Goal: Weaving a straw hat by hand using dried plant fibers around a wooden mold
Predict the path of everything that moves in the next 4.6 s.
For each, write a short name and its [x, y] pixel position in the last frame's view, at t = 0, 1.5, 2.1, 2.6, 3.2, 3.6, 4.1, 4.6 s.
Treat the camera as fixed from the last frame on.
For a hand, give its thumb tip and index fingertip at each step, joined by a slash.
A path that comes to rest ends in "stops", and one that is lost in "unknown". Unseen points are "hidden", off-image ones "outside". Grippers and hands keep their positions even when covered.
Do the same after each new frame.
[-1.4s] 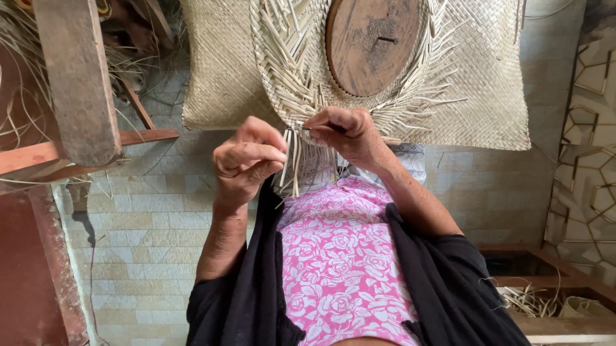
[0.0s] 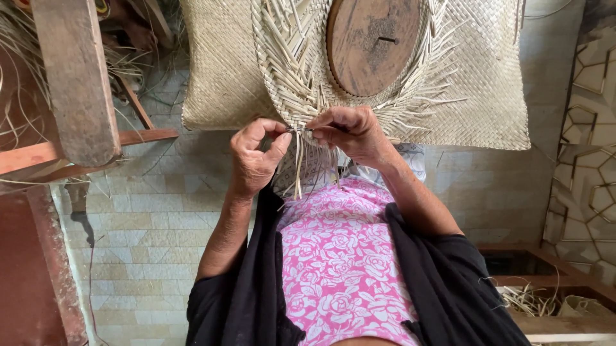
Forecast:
woven straw hat: [308, 60] [312, 52] [301, 44] [303, 56] stops
wooden-handled weaving needle: [310, 132] [396, 146] [397, 151] [399, 154] [396, 145] [397, 145] [390, 141] [386, 148]
left hand: [291, 134]/[286, 131] [303, 125]/[285, 144] [280, 112]/[278, 131] [290, 114]/[286, 121] [292, 111]/[291, 130] [293, 113]/[292, 131] [283, 113]/[288, 134] [294, 121]/[288, 141]
right hand: [314, 135]/[311, 128] [324, 131]/[315, 124] [333, 132]/[303, 117] [342, 131]/[312, 119] [332, 131]/[311, 126] [334, 129]/[308, 122] [325, 128]/[305, 125] [317, 129]/[301, 129]

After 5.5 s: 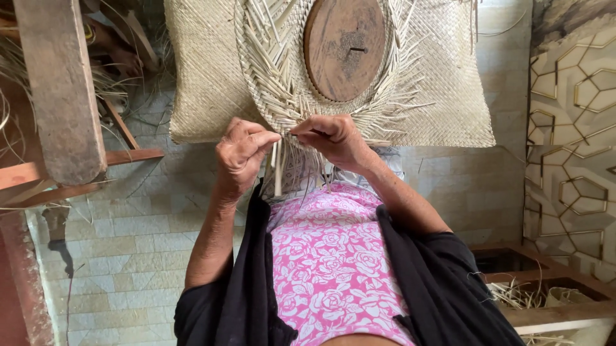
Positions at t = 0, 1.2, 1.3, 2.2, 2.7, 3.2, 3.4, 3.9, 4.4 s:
wooden-handled weaving needle: [371, 143] [372, 142] [372, 143] [378, 148] [381, 154] [385, 148] [379, 149] [378, 151] [369, 143]
left hand: [276, 140]/[279, 137] [281, 137]/[272, 132] [282, 132]/[273, 124] [282, 127]/[271, 153] [287, 133]/[277, 147] [278, 129]/[275, 142] [276, 129]/[276, 144] [284, 126]/[283, 144] [288, 122]/[285, 141]
right hand: [299, 137]/[294, 139] [301, 140]/[297, 136] [301, 139]/[297, 136] [319, 137]/[287, 128] [323, 141]/[294, 130] [333, 137]/[313, 126] [320, 142]/[300, 137] [320, 141]/[294, 135] [310, 138]/[294, 134]

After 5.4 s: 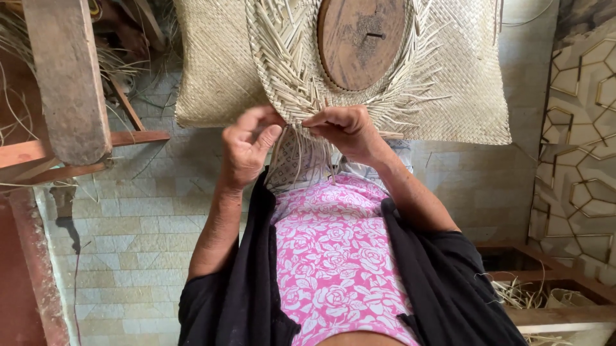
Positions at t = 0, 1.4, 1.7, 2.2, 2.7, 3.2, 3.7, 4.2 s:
wooden-handled weaving needle: [382, 135] [386, 136] [386, 137] [388, 137] [397, 140] [400, 147] [399, 151] hidden
left hand: [280, 126]/[276, 113] [296, 131]/[290, 127] [299, 127]/[287, 114] [311, 127]/[294, 127] [297, 129]/[282, 149] [290, 128]/[284, 143] [296, 127]/[289, 138] [289, 119]/[287, 132]
right hand: [312, 129]/[304, 128] [316, 131]/[311, 127] [315, 132]/[309, 129] [317, 129]/[307, 131] [331, 130]/[299, 125] [337, 131]/[301, 122] [341, 131]/[313, 122] [346, 132]/[331, 116]

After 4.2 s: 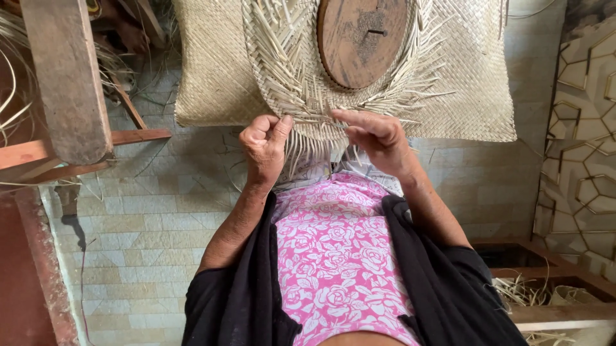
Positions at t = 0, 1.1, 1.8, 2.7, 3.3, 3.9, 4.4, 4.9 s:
wooden-handled weaving needle: hidden [387, 131] [391, 141] [381, 131] [383, 131] [297, 126] stops
left hand: [289, 117]/[287, 130] [297, 111]/[296, 133] [279, 115]/[282, 144] [296, 127]/[284, 131] [289, 129]/[280, 127] [288, 131]/[290, 134] [286, 129]/[291, 124] [298, 148]/[294, 141]
right hand: [347, 130]/[331, 114] [325, 127]/[307, 129] [326, 129]/[306, 130] [311, 123]/[302, 128] [313, 127]/[298, 124] [312, 124]/[299, 127] [311, 129]/[306, 128] [313, 129]/[307, 127]

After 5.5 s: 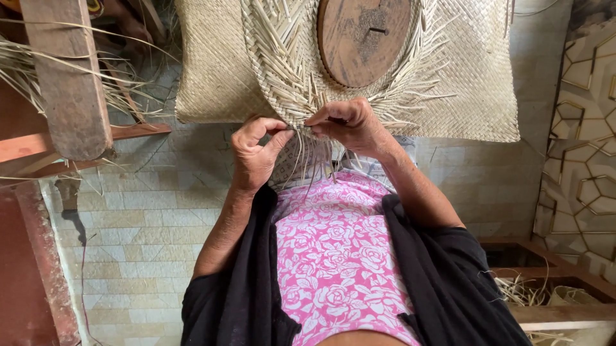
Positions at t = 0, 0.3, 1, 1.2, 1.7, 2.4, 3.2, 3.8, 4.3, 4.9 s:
woven straw hat: [300, 54] [301, 53] [298, 53] [299, 53] [297, 51] [294, 53] [292, 52] [296, 52] [306, 42] [321, 44]
oval wooden hat mold: [365, 29] [365, 29] [365, 29] [365, 29] [365, 29] [365, 29] [365, 29] [365, 29] [364, 19] [387, 23]
wooden-handled weaving needle: [302, 126] [303, 126] [390, 133] [402, 139] [403, 140] [389, 130] [386, 140] [380, 132] [346, 125] [332, 113]
left hand: [295, 132]/[287, 127] [298, 123]/[292, 108] [294, 120]/[287, 144] [291, 118]/[287, 141] [290, 117]/[279, 143] [299, 112]/[295, 133] [281, 118]/[278, 143] [295, 132]/[297, 139] [306, 122]/[288, 143] [307, 99]/[296, 104]
right hand: [313, 130]/[309, 127] [314, 128]/[309, 127] [322, 124]/[300, 119] [340, 127]/[309, 121] [340, 128]/[320, 122] [325, 129]/[310, 130] [320, 128]/[302, 128] [305, 128]/[303, 130] [360, 29]/[381, 23] [402, 22]/[403, 52]

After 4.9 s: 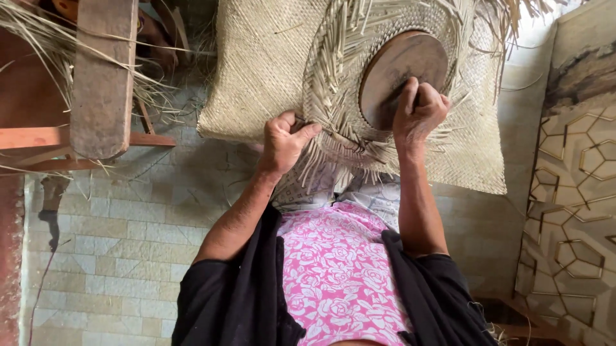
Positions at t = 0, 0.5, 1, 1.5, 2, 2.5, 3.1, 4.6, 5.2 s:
wooden-handled weaving needle: [345, 143] [350, 143] [325, 136] [327, 135] [338, 142] [334, 146] [330, 146] [399, 168] [401, 182]
left hand: [325, 127]/[313, 131] [324, 137]/[317, 143] [317, 136]/[317, 143] [310, 148]/[306, 156] [295, 192]/[301, 195] [321, 147]/[325, 145] [313, 165]/[309, 168] [325, 157]/[320, 151] [305, 144]/[303, 130]
right hand: [412, 78]/[410, 102] [399, 119]/[397, 124] [337, 139]/[335, 134] [340, 140]/[334, 136] [349, 144]/[349, 134] [351, 150]/[337, 147] [340, 151]/[334, 148] [343, 149]/[332, 145] [352, 161]/[325, 142]

